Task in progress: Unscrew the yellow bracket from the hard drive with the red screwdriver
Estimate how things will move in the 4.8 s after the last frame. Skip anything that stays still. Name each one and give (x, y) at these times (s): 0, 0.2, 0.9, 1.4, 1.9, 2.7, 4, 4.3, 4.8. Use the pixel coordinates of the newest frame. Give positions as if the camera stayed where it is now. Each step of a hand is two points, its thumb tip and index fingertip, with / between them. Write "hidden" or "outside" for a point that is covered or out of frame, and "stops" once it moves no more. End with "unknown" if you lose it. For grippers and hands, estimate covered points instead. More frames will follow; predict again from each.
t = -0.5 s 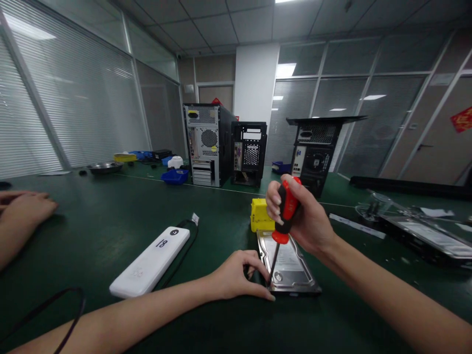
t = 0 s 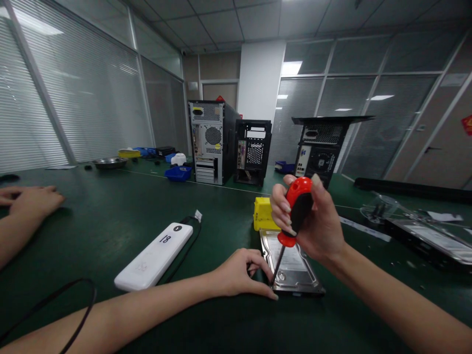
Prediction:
red and black screwdriver: (291, 226) (290, 223) (281, 228) (287, 226) (289, 225) (290, 225) stops
right hand: (311, 176)/(290, 191) (301, 177)/(287, 195) (279, 194)/(271, 194) (280, 192)/(277, 195) (282, 189)/(283, 193) (302, 179)/(280, 186) (294, 182)/(284, 196) (309, 173)/(276, 183) (289, 185)/(286, 196)

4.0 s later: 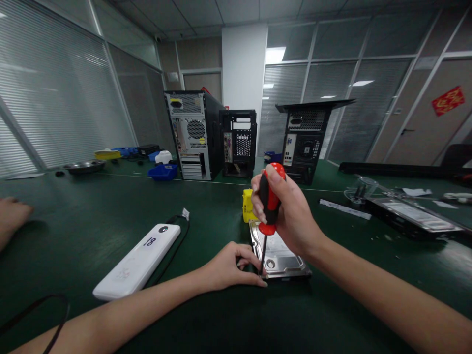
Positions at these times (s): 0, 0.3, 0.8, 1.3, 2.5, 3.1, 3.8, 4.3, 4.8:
right hand: (268, 168)/(261, 184) (284, 158)/(253, 172) (264, 172)/(264, 184) (282, 163)/(261, 172) (277, 168)/(267, 194) (289, 165)/(261, 179) (269, 174)/(259, 184) (262, 178)/(263, 183) (276, 169)/(259, 172)

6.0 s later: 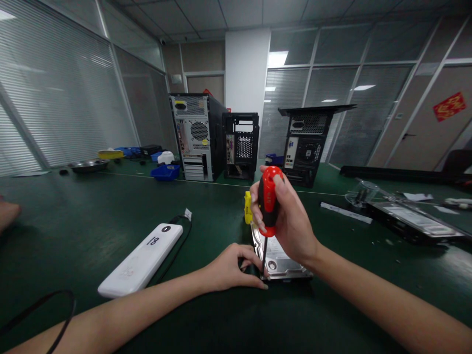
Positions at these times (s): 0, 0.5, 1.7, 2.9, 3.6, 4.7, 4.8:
right hand: (273, 179)/(261, 175) (279, 176)/(253, 174) (264, 183)/(270, 184) (263, 186)/(264, 186) (274, 181)/(258, 188) (283, 176)/(255, 184) (286, 177)/(258, 178)

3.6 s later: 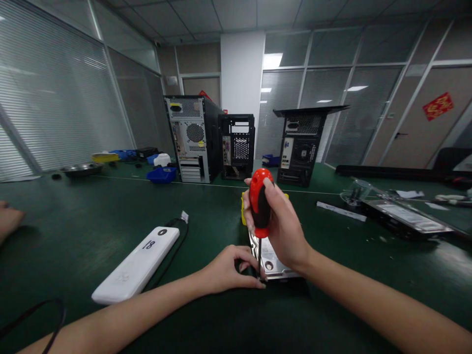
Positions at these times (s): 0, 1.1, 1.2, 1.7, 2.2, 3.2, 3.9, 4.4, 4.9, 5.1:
right hand: (266, 182)/(252, 189) (276, 177)/(249, 186) (278, 178)/(251, 179) (280, 179)/(263, 189) (270, 187)/(254, 188) (263, 183)/(257, 188) (280, 176)/(254, 179) (274, 182)/(248, 185) (277, 174)/(241, 192) (252, 192)/(255, 190)

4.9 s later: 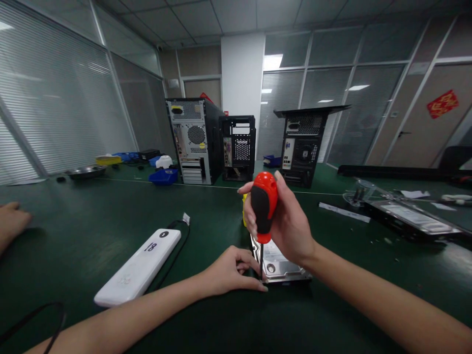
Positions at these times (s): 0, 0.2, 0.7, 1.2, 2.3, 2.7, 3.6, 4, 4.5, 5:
right hand: (278, 175)/(242, 194) (253, 194)/(256, 192) (264, 181)/(252, 181) (266, 179)/(264, 180) (278, 176)/(252, 178) (262, 184)/(260, 185) (252, 191)/(262, 179) (265, 184)/(251, 181) (264, 188)/(251, 181) (262, 192)/(252, 183)

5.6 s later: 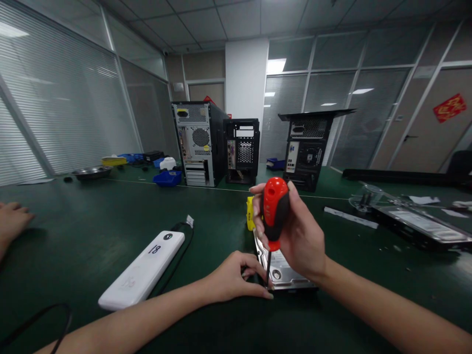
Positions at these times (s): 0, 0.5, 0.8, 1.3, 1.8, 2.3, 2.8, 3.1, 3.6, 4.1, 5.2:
red and black screwdriver: (273, 227) (273, 226) (277, 228) (276, 226) (272, 222) (275, 225) (273, 227) (274, 225) (276, 223) (278, 224) (299, 201)
right hand: (291, 182)/(257, 192) (293, 179)/(268, 195) (263, 199)/(269, 198) (274, 192)/(271, 189) (281, 185)/(263, 180) (275, 191)/(268, 196) (280, 190)/(270, 195) (287, 185)/(270, 183) (296, 181)/(265, 189) (301, 178)/(271, 184) (308, 148)/(303, 171)

